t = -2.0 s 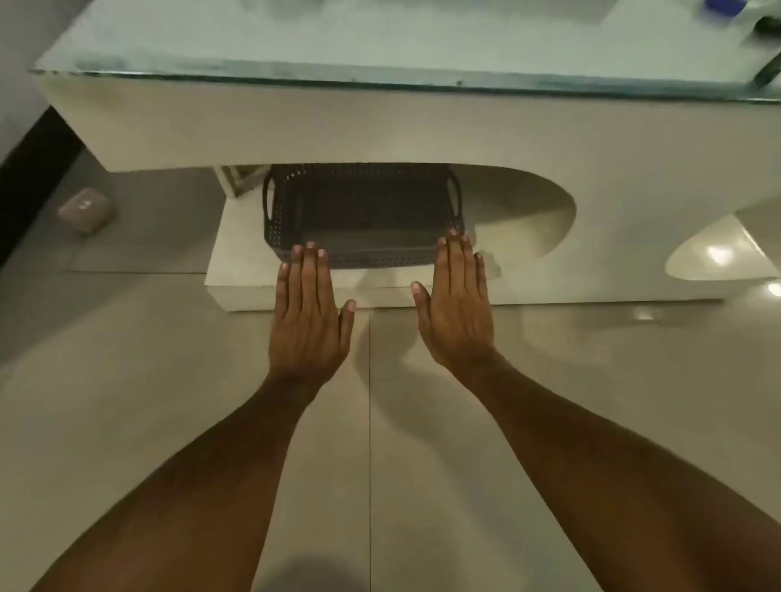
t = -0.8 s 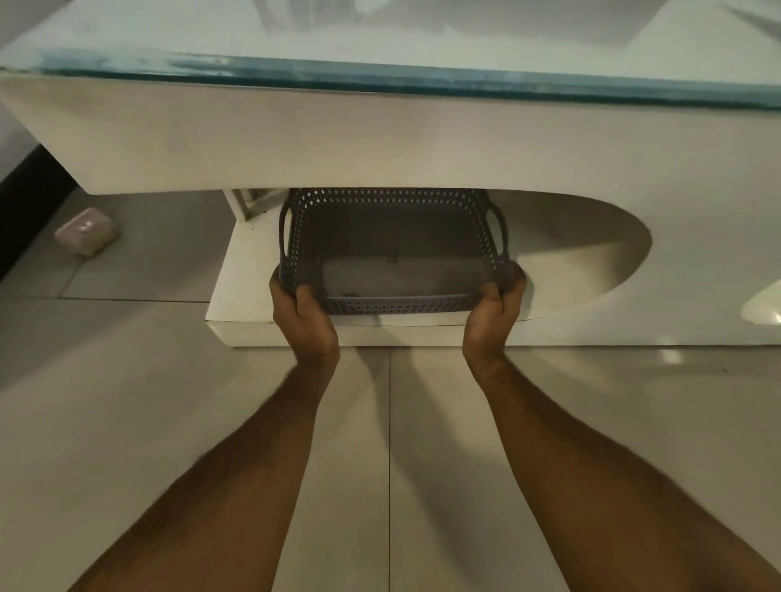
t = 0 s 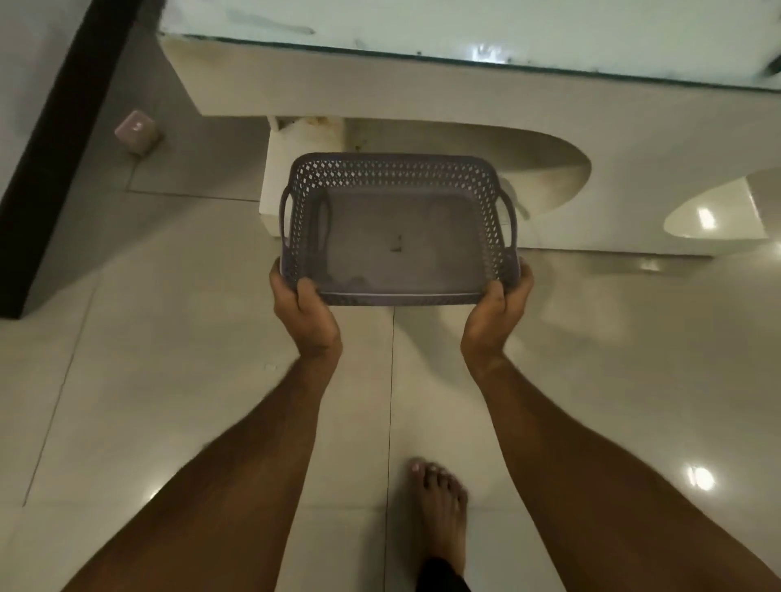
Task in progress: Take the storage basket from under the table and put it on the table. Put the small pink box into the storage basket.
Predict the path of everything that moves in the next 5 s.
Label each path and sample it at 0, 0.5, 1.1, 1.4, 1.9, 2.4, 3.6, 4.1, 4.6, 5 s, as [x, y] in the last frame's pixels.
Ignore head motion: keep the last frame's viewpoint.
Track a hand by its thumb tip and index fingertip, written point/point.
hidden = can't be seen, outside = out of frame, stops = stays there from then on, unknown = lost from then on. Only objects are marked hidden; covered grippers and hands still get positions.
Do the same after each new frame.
gray perforated storage basket: [398, 232] [469, 185] outside outside outside outside outside stops
small pink box: [138, 132] [138, 132] [138, 132] [138, 132] [138, 132] [138, 132] [138, 132] [138, 132] [130, 125] [84, 29]
left hand: [308, 282]/[293, 254] [270, 289]/[247, 229] outside outside outside outside outside [32, 42]/outside [124, 129]/[136, 140] [80, 55]/[91, 62]
right hand: [488, 286]/[510, 260] [647, 321]/[695, 264] [714, 52]/outside [647, 18]/outside outside outside outside [88, 23]/outside [133, 115]/[142, 125] [101, 34]/[113, 26]

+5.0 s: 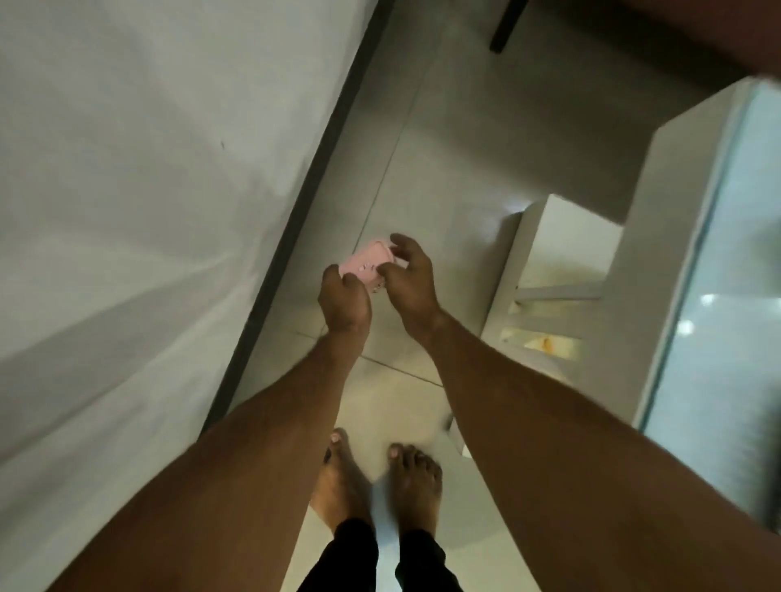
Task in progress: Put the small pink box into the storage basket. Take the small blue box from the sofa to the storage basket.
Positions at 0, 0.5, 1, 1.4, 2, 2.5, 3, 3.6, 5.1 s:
small pink box: [369, 264] [775, 188] outside outside outside stops
left hand: [350, 278]/[350, 269] [745, 157]/[698, 90] outside outside outside unknown
right hand: [384, 272]/[390, 240] outside outside outside outside unknown

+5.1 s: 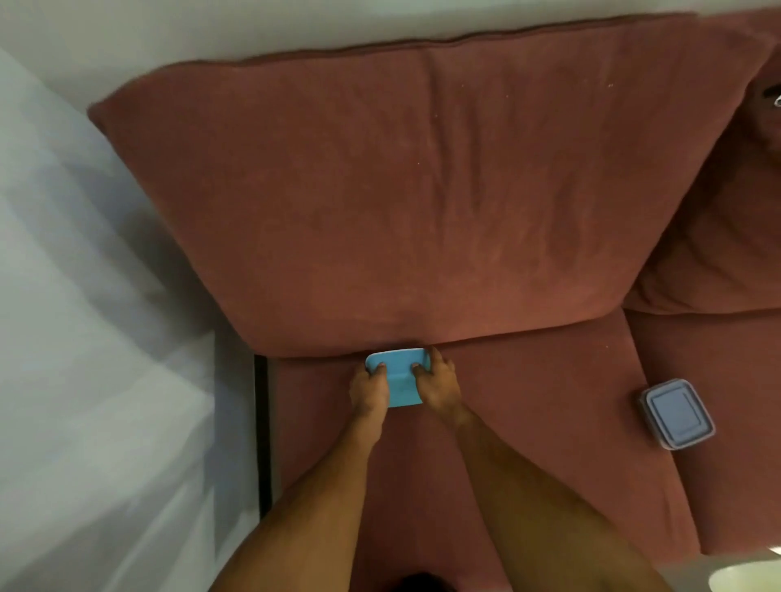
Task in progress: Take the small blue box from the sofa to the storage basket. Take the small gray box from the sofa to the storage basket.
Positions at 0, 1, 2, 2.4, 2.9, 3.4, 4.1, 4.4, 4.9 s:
small blue box with pale lid: [399, 376] [432, 535] outside outside outside outside outside outside hidden
left hand: [383, 365]/[378, 370] [388, 550]/[382, 499] outside outside outside outside outside outside outside
right hand: [418, 365]/[429, 346] outside/[491, 530] outside outside outside outside outside outside outside

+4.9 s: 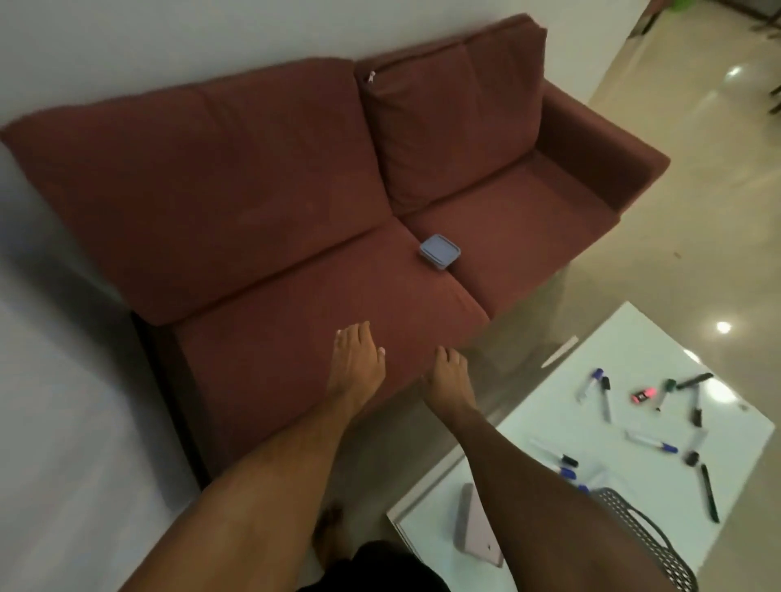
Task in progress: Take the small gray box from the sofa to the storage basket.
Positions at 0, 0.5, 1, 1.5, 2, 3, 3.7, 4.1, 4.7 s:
small gray square box: [439, 251] [439, 251] [439, 251] [442, 250] [442, 247] [359, 311] [459, 451] [599, 568] [612, 574]
left hand: [380, 348]/[363, 321] [371, 271]/[357, 248] [414, 243]/[401, 228] [433, 237]/[422, 233] [434, 237]/[427, 236] [334, 297]/[331, 304] [439, 443]/[429, 449] [581, 568]/[572, 573] [596, 581]/[582, 574]
right hand: [429, 376]/[437, 352] [425, 289]/[442, 270] [453, 241]/[458, 237] [449, 251]/[457, 255] [450, 245]/[457, 249] [374, 316]/[379, 306] [488, 465]/[485, 439] [636, 584]/[622, 558] [648, 580]/[629, 556]

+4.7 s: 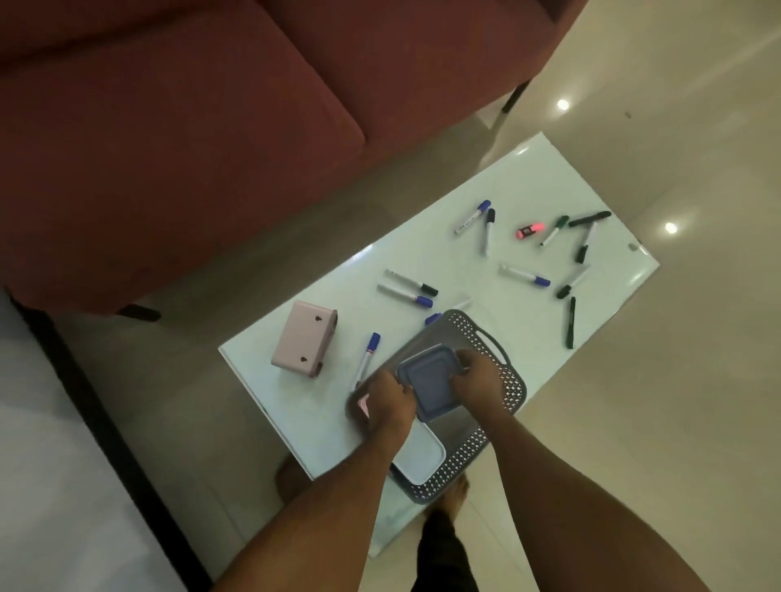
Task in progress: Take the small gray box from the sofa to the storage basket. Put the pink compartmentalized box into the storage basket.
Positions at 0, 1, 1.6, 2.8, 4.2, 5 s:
small gray square box: [432, 381] [417, 371] stops
pink compartmentalized box: [305, 338] [305, 338] [305, 338] [315, 329] [477, 405] [469, 407]
left hand: [409, 386]/[400, 382] [394, 394]/[396, 390] [390, 376]/[389, 374] [292, 356]/[293, 352] [452, 421]/[456, 421] [451, 421]/[437, 419]
right hand: [458, 380]/[448, 362] [436, 363]/[428, 350] [434, 345]/[430, 333] [337, 310]/[328, 296] [499, 382]/[487, 379] [490, 388]/[482, 381]

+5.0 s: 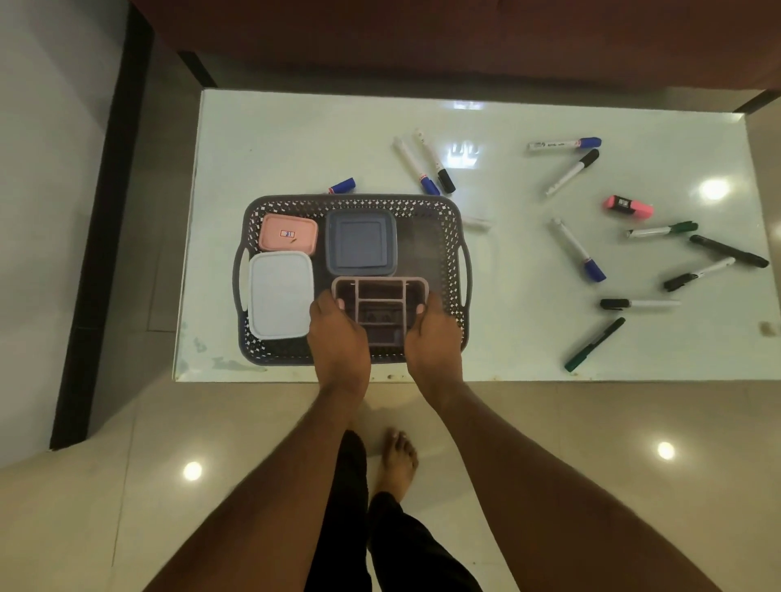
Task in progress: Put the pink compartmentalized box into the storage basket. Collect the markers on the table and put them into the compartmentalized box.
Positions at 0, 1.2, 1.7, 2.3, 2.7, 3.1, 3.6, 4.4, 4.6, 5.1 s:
white marker with blue cap: [340, 187] [347, 178] [393, 144] [420, 125] [411, 69] [363, 171] [325, 284] [339, 284] stops
white marker with blue cap: [416, 167] [416, 167] [424, 178] [437, 133] [411, 84] [356, 177] [319, 288] [336, 289] [336, 289] [341, 293]
white marker with black cap: [434, 161] [425, 144] [471, 181] [482, 180] [492, 123] [467, 199] [444, 286] [425, 285] [426, 283] [436, 277]
white marker with blue cap: [472, 222] [472, 222] [472, 222] [477, 166] [484, 116] [467, 181] [441, 274] [414, 274] [414, 273] hidden
left hand: [346, 306]/[336, 296] [334, 187]/[336, 179] [404, 165]/[429, 153] [421, 150]/[432, 132] [425, 83]/[417, 35] [363, 167]/[354, 129] [326, 270]/[316, 243] [349, 287]/[331, 256] [353, 284]/[331, 255] [416, 255]/[382, 218]
right hand: [420, 308]/[419, 300] [442, 156]/[441, 152] [464, 198]/[468, 182] [481, 187]/[479, 185] [464, 127]/[499, 76] [451, 195]/[480, 145] [429, 276]/[466, 242] [412, 288]/[427, 258] [411, 287]/[426, 259] [456, 266]/[467, 242]

